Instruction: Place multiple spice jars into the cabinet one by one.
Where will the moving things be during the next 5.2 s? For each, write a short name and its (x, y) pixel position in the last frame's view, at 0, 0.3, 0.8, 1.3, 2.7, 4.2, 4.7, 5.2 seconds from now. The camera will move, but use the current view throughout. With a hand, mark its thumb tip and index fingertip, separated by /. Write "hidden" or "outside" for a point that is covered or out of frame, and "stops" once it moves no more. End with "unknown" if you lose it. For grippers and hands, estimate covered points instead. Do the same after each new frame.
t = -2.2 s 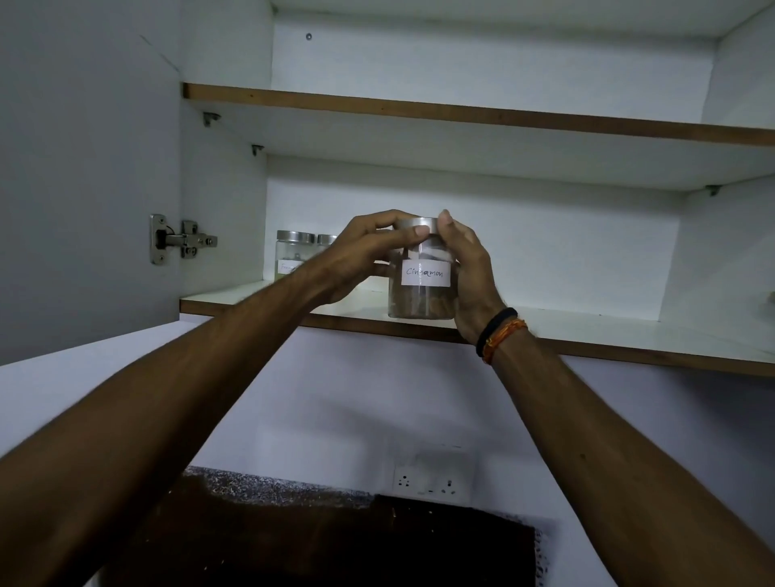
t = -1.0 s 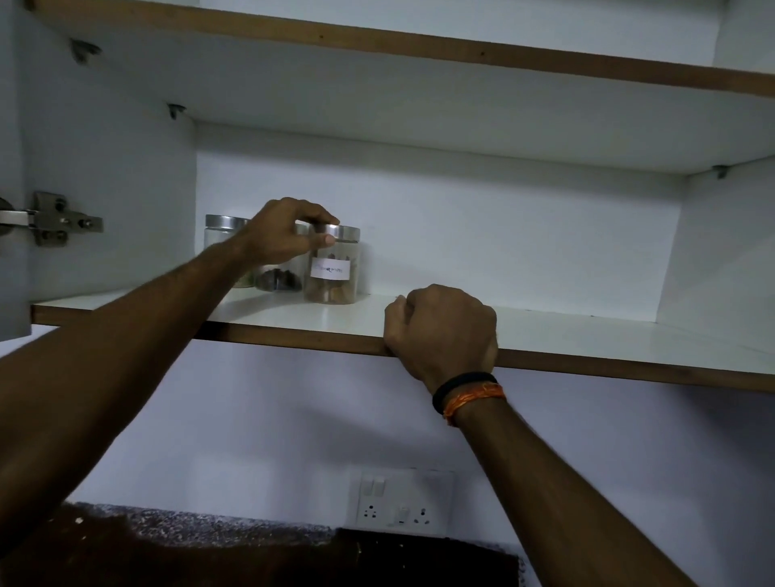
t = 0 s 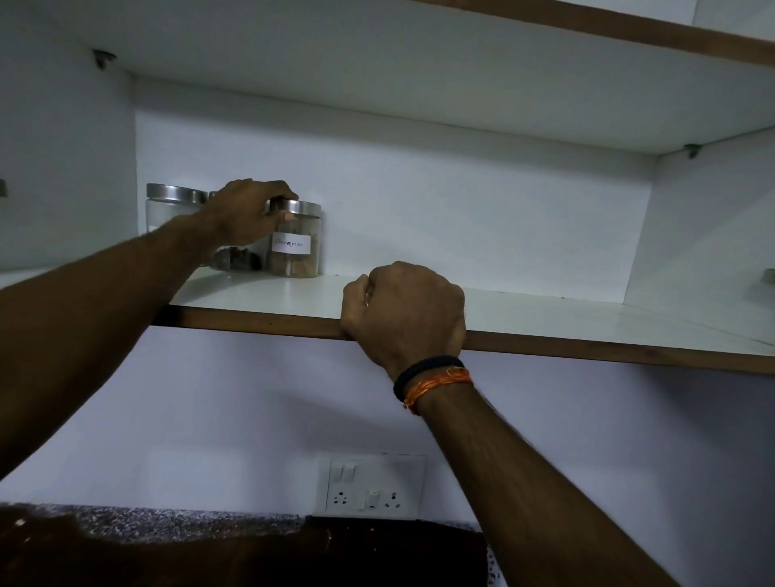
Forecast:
glass black pepper jar with silver lid: hidden hidden hidden hidden outside outside (362, 459) (386, 361)
left hand: (286, 214)/(292, 201) (284, 215)/(289, 200) (281, 223)/(286, 200) (236, 356)/(245, 336) outside outside (315, 579)/(321, 438) (346, 289)/(349, 303)
right hand: (366, 278)/(380, 310) (366, 279)/(381, 311) (374, 279)/(389, 309) (321, 351)/(333, 321) outside outside/(306, 555) (413, 367)/(363, 339) (435, 265)/(404, 236)

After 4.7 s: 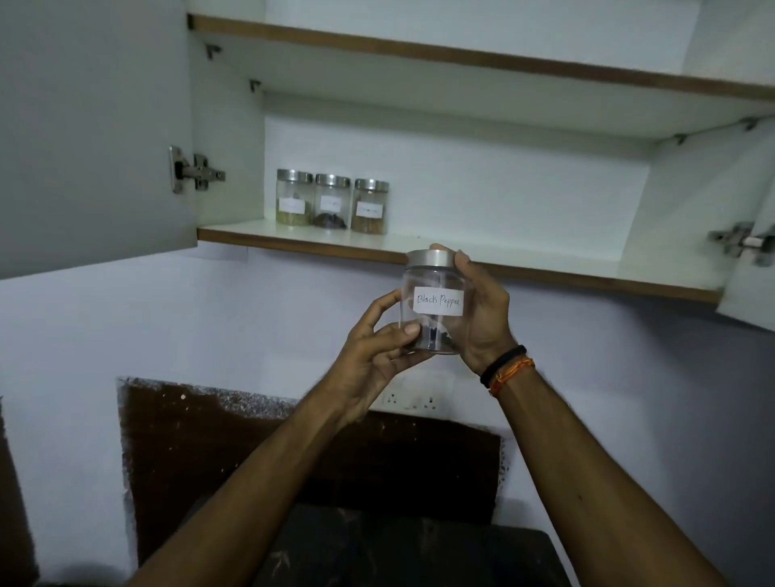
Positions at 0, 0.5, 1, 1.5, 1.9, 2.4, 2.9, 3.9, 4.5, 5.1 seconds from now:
glass black pepper jar with silver lid: (432, 301) (444, 260) (456, 218) (433, 204) (416, 213) (407, 212) stops
left hand: (418, 331)/(412, 296) (435, 223)/(427, 236) (462, 183)/(464, 173) (437, 176)/(438, 163) (422, 190)/(424, 178) (411, 195)/(411, 180) (408, 196)/(407, 182) (423, 207)/(420, 198) (431, 314)/(435, 282) (423, 573)/(426, 543)
right hand: (457, 258)/(431, 255) (468, 217)/(454, 205) (503, 174)/(469, 171) (462, 225)/(471, 220) (468, 228)/(470, 240) (470, 230)/(470, 242) (470, 229)/(472, 245) (472, 231)/(473, 247) (454, 271)/(460, 256) (448, 532)/(439, 534)

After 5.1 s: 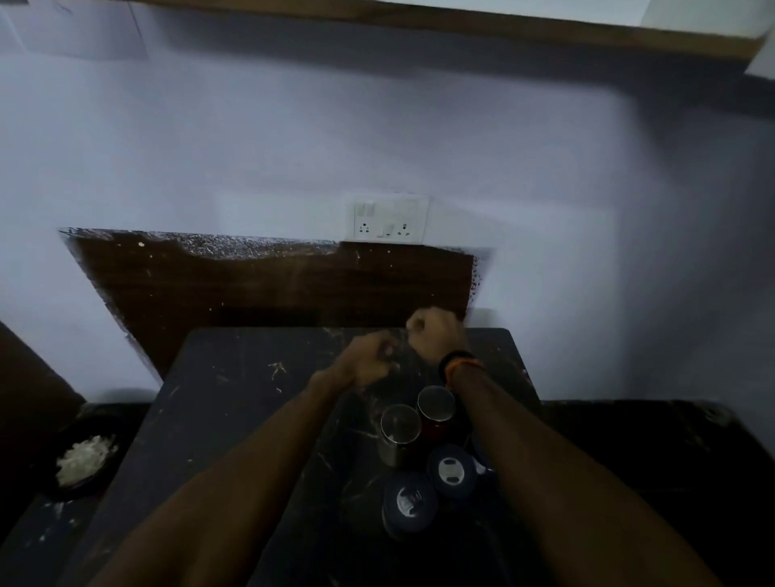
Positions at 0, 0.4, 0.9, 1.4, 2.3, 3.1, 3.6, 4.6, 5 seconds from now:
glass cinnamon jar with silver lid: (398, 434) (395, 435) (388, 439) (375, 419) (392, 311) (431, 154) outside outside outside
left hand: (395, 366)/(398, 345) (389, 422)/(390, 411) (381, 434)/(390, 420) (340, 410)/(355, 408) (367, 341)/(361, 313) (411, 191)/(392, 144) (435, 30)/outside (416, 10)/(390, 11) (418, 11)/(396, 3)
right hand: (418, 334)/(409, 336) (395, 422)/(404, 402) (377, 448)/(395, 403) (364, 419)/(374, 373) (410, 278)/(399, 268) (471, 100)/(433, 103) outside outside outside

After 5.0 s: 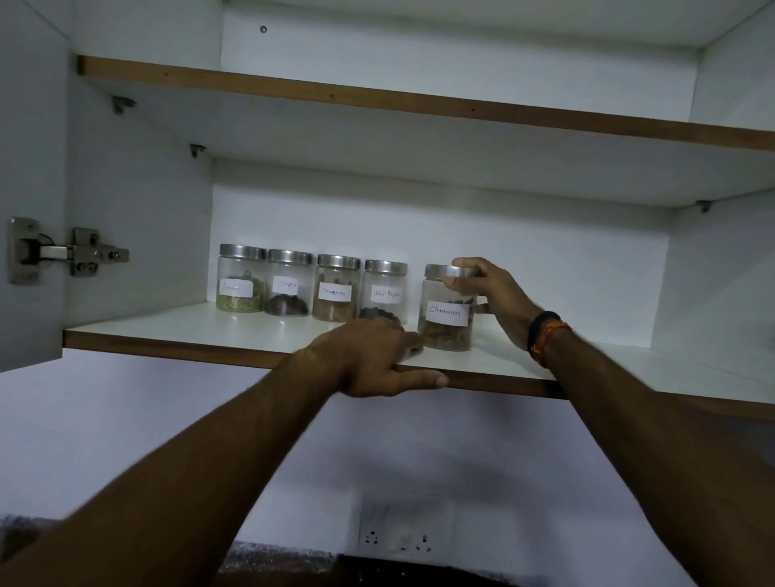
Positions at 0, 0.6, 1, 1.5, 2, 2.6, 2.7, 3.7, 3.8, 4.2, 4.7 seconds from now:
glass cinnamon jar with silver lid: (448, 307) (434, 298) (429, 298) stops
left hand: (443, 373)/(419, 347) (442, 371)/(422, 341) (441, 370)/(419, 344) (441, 367)/(419, 343) (441, 370)/(426, 357) outside outside outside outside outside outside
right hand: (446, 279)/(449, 267) (435, 277)/(437, 273) (427, 279)/(435, 277) (440, 280)/(453, 267) (493, 413)/(482, 396) outside outside outside outside outside outside

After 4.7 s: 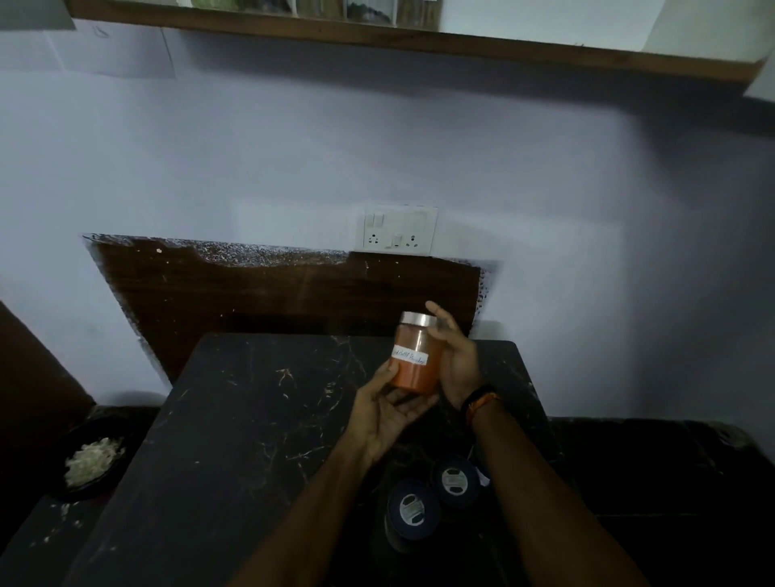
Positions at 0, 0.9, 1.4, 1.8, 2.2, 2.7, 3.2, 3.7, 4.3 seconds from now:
red chilli powder jar with silver lid: (418, 353) (452, 171) (477, 44) outside outside outside outside outside outside
left hand: (404, 367)/(408, 360) (438, 199)/(429, 170) (460, 68)/(452, 32) (489, 14)/outside outside (470, 61)/(457, 26) (469, 63)/(458, 30) stops
right hand: (429, 330)/(428, 307) (474, 110)/(457, 109) outside outside outside outside outside outside outside

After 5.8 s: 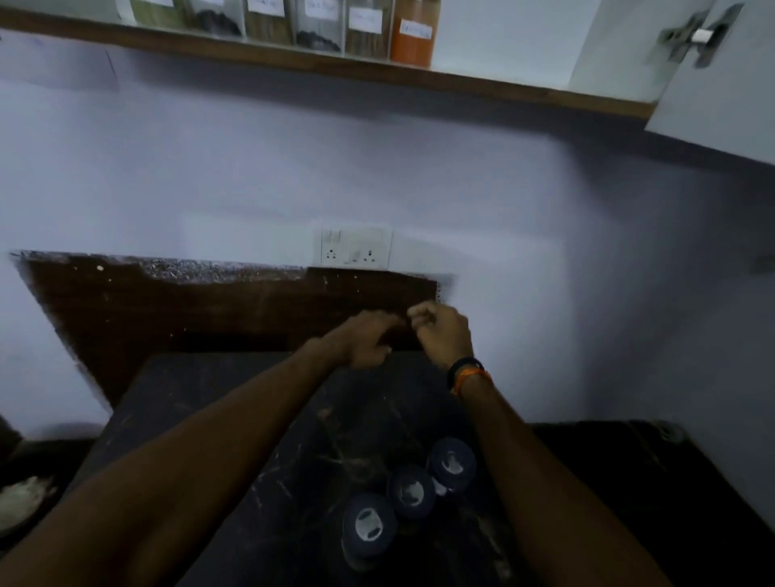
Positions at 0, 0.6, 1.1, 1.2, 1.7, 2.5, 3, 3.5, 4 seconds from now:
coriander powder jar with grey lid: (367, 531) (367, 531) (361, 536) (357, 536) (334, 478) (353, 430) (371, 396) (396, 347) (426, 223)
left hand: (390, 349)/(402, 325) (346, 492)/(357, 490) (333, 510)/(348, 508) (326, 509)/(340, 508) (299, 474)/(329, 493) (329, 447)/(339, 422) (340, 414)/(344, 389) (381, 390)/(376, 335) (410, 270)/(400, 212)
right hand: (425, 324)/(409, 316) (358, 498)/(363, 481) (344, 549)/(361, 488) (341, 548)/(356, 487) (337, 506)/(343, 429) (349, 412)/(363, 368) (393, 365)/(403, 352) (412, 314)/(411, 300) (450, 188)/(446, 171)

